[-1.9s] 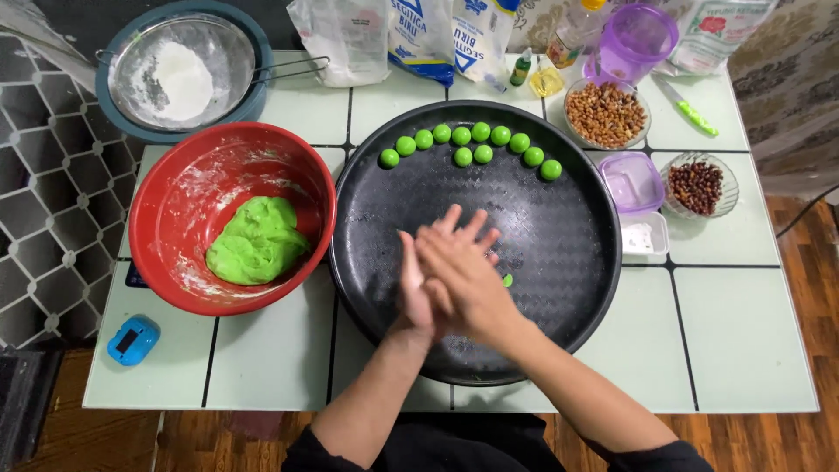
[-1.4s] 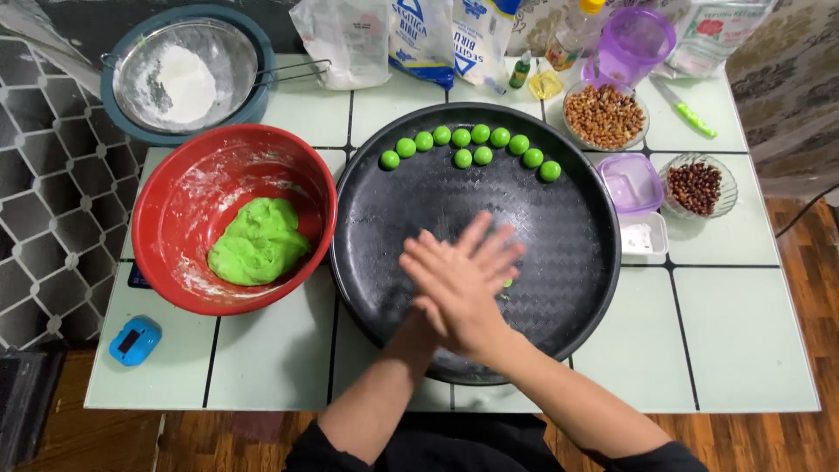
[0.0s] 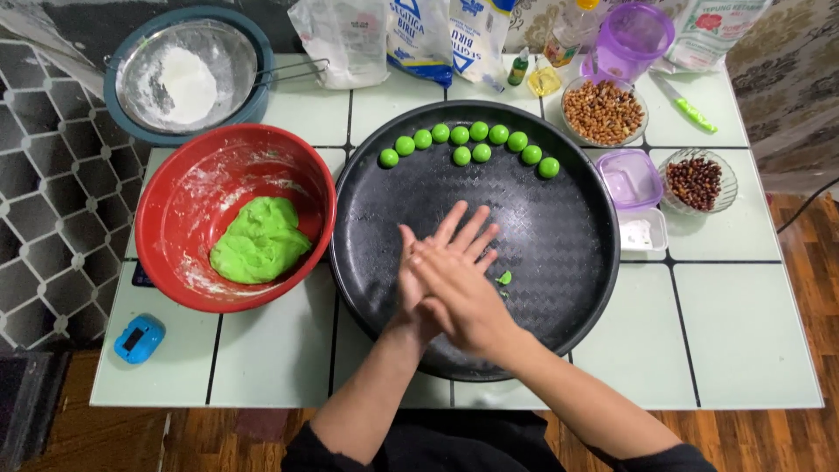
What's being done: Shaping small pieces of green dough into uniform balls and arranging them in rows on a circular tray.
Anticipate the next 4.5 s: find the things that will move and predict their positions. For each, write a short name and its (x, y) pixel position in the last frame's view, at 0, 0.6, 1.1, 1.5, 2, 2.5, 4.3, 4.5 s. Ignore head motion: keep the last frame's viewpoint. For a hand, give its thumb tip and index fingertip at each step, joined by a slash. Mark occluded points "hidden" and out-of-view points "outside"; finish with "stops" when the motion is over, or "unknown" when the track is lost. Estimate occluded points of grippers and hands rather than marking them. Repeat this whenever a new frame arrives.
left hand: (405, 224)/(468, 204) (412, 238)/(478, 221) (409, 249)/(460, 223) (414, 246)/(469, 222) (384, 232)/(451, 200) (422, 236)/(479, 214) (408, 229)/(476, 204) (422, 240)/(486, 213)
right hand: (421, 298)/(411, 258) (413, 297)/(403, 260) (430, 288)/(418, 250) (419, 292)/(412, 247) (416, 291)/(410, 249) (416, 293)/(407, 253) (428, 303)/(414, 268) (428, 275)/(421, 240)

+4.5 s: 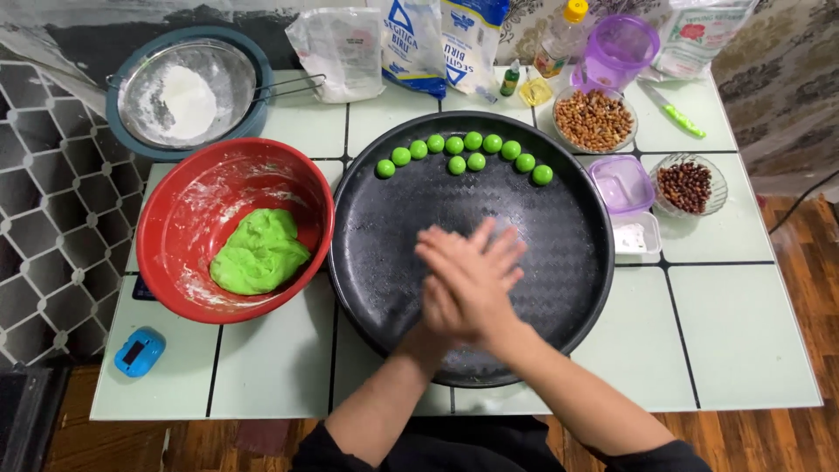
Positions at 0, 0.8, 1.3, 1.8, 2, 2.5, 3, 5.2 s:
left hand: (420, 243)/(482, 216) (419, 224)/(452, 204) (422, 244)/(475, 218) (417, 235)/(459, 207) (416, 228)/(469, 206) (424, 245)/(446, 213) (424, 223)/(472, 201) (403, 235)/(466, 205)
right hand: (426, 277)/(418, 242) (418, 273)/(408, 239) (402, 281)/(388, 246) (416, 269)/(405, 232) (409, 277)/(396, 241) (448, 293)/(438, 254) (420, 287)/(408, 246) (447, 276)/(438, 234)

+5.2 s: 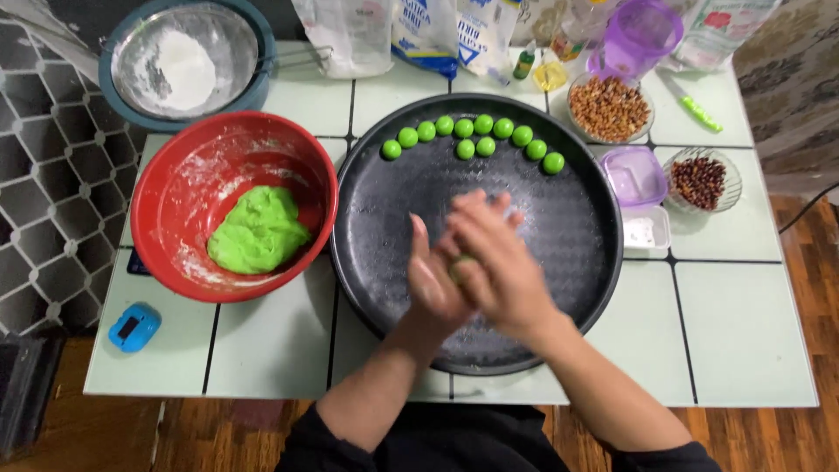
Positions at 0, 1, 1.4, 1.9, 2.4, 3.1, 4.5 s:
left hand: (413, 218)/(479, 190) (400, 210)/(471, 176) (408, 209)/(476, 178) (413, 205)/(477, 181) (412, 208)/(478, 184) (413, 206)/(477, 186) (427, 206)/(491, 181)
right hand: (460, 263)/(451, 219) (464, 313)/(463, 259) (465, 310)/(465, 254) (464, 309)/(459, 254) (468, 306)/(466, 248) (459, 310)/(452, 267) (473, 309)/(478, 251)

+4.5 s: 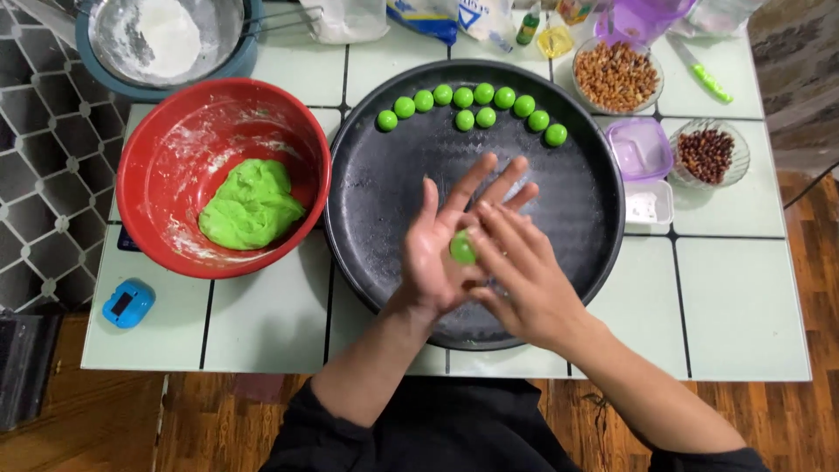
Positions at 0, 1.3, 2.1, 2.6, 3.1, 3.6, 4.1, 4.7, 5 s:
left hand: (421, 184)/(488, 157) (421, 176)/(492, 165) (414, 180)/(480, 146) (408, 184)/(468, 145) (440, 215)/(508, 202) (403, 207)/(476, 184) (431, 212)/(502, 193) (430, 206)/(499, 188) (443, 215)/(508, 195)
right hand: (469, 289)/(473, 231) (469, 302)/(457, 247) (466, 289)/(469, 226) (472, 287)/(475, 227) (428, 286)/(420, 227) (424, 275)/(418, 221) (418, 278)/(413, 230) (432, 264)/(424, 220) (436, 268)/(428, 226)

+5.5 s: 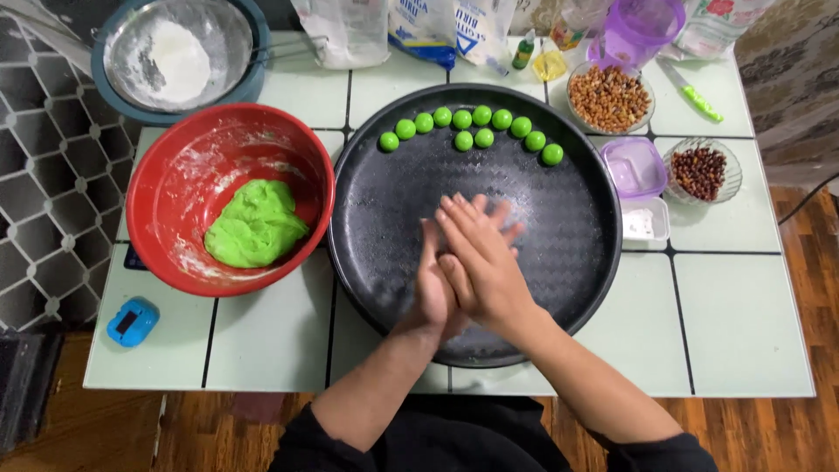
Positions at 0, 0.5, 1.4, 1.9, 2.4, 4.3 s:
left hand: (430, 219)/(484, 192) (392, 208)/(466, 180) (425, 214)/(464, 187) (405, 213)/(473, 188) (437, 221)/(500, 202) (398, 214)/(470, 190)
right hand: (445, 255)/(439, 214) (427, 273)/(417, 235) (431, 277)/(418, 238) (423, 283)/(409, 243) (424, 288)/(409, 251) (421, 279)/(410, 241)

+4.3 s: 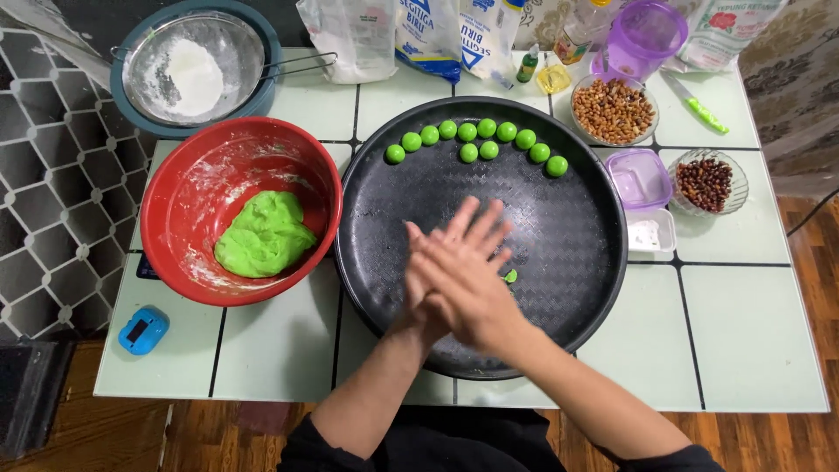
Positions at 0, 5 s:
left hand: (404, 224)/(475, 200) (454, 237)/(499, 220)
right hand: (426, 288)/(416, 250) (438, 267)/(430, 228)

